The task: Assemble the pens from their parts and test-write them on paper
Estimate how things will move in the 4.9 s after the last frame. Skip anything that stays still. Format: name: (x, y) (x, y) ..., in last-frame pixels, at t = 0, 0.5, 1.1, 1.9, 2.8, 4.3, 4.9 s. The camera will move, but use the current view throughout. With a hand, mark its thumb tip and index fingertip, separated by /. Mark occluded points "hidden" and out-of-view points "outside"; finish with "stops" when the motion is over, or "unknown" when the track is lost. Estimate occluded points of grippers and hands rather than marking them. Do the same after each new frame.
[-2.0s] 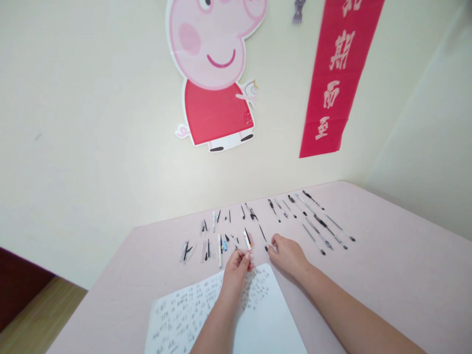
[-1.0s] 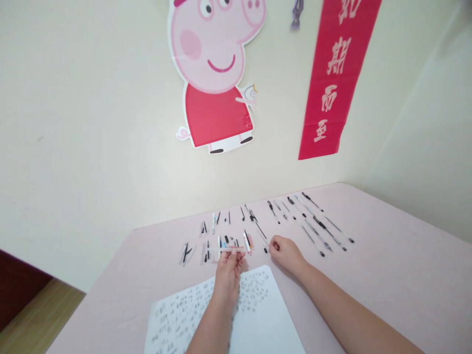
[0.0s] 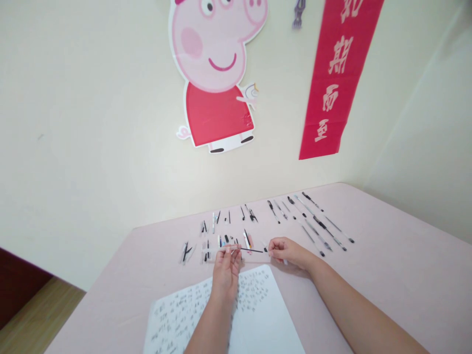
clear pen barrel: (222, 249) (224, 247) (235, 250) (240, 251) (236, 253) stops
black ink refill: (253, 251) (250, 251) (240, 251) hidden hidden hidden hidden
small black pen end plug: (265, 250) (265, 250) (265, 250) (265, 250) (265, 250) (255, 253) (255, 254)
left hand: (230, 246)/(230, 248) (236, 248)/(235, 249) (243, 250)/(242, 251) (249, 255)/(250, 254) (244, 252)/(243, 252) stops
right hand: (269, 254)/(273, 255) (268, 252)/(272, 255) (262, 257)/(262, 257) (258, 259)/(263, 259) (265, 244)/(264, 248) (257, 257)/(252, 255) (257, 258)/(253, 256)

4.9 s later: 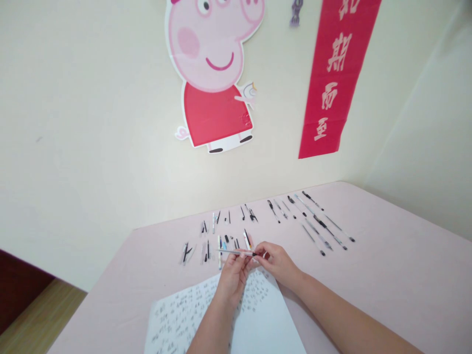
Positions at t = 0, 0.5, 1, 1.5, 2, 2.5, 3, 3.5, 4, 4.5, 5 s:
right hand: (257, 258)/(253, 256) (256, 257)/(253, 256) (256, 256)/(253, 256) (257, 256)/(254, 258) (256, 252)/(260, 265) (256, 255)/(256, 260) (256, 255)/(255, 258) (258, 250)/(262, 264) (257, 253)/(259, 262) stops

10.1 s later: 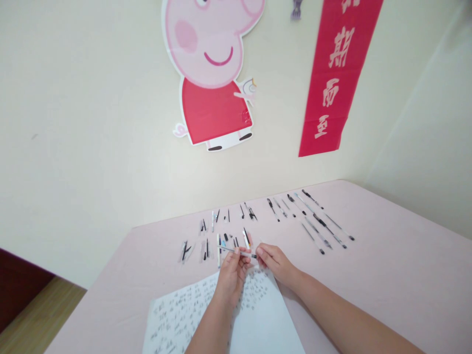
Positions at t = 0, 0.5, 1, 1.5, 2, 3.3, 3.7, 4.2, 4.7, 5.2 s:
clear pen barrel: (238, 252) (248, 261) (254, 269) (282, 255) (282, 280) (274, 289) (272, 290) stops
small black pen end plug: (254, 256) (249, 278) (252, 286) (301, 259) (304, 271) (285, 279) (282, 279) stops
paper sheet covered in handwriting: (186, 320) (186, 320) (187, 330) (186, 339) stops
left hand: (241, 248)/(245, 250) (248, 252)/(254, 259) (256, 259)/(261, 266) (250, 255)/(257, 262) (247, 255)/(253, 260) (247, 255)/(253, 261) (250, 260)/(256, 265) stops
right hand: (257, 250)/(260, 264) (258, 256)/(245, 244) (259, 259)/(249, 251) (268, 252)/(261, 251) (262, 288)/(261, 289) (266, 305)/(261, 307) stops

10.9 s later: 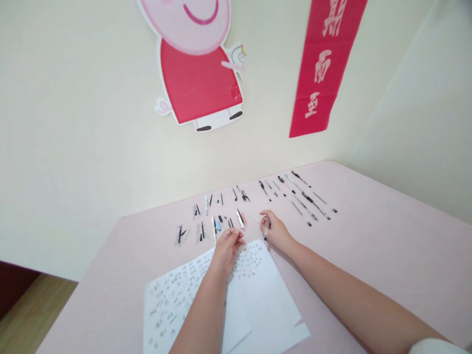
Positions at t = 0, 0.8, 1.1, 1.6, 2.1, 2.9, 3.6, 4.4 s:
clear pen barrel: (266, 227) (262, 223) (255, 232) (252, 237) (263, 221) (256, 221) stops
small black pen end plug: (265, 238) (261, 233) (258, 246) (253, 252) (279, 221) (271, 210) (269, 209) (269, 207)
clear pen cap: (257, 219) (257, 215) (246, 224) (238, 228) (239, 227) (241, 232) stops
left hand: (240, 230)/(239, 234) (239, 230)/(240, 227) (243, 230)/(240, 224) (242, 230)/(241, 225) (243, 230)/(241, 226) (246, 235)/(244, 232) stops
right hand: (262, 227)/(260, 216) (258, 221)/(256, 212) (246, 229)/(245, 219) (242, 233)/(240, 221) (251, 219)/(248, 220) (246, 223)/(250, 227) (245, 225)/(252, 229) (249, 219)/(253, 223)

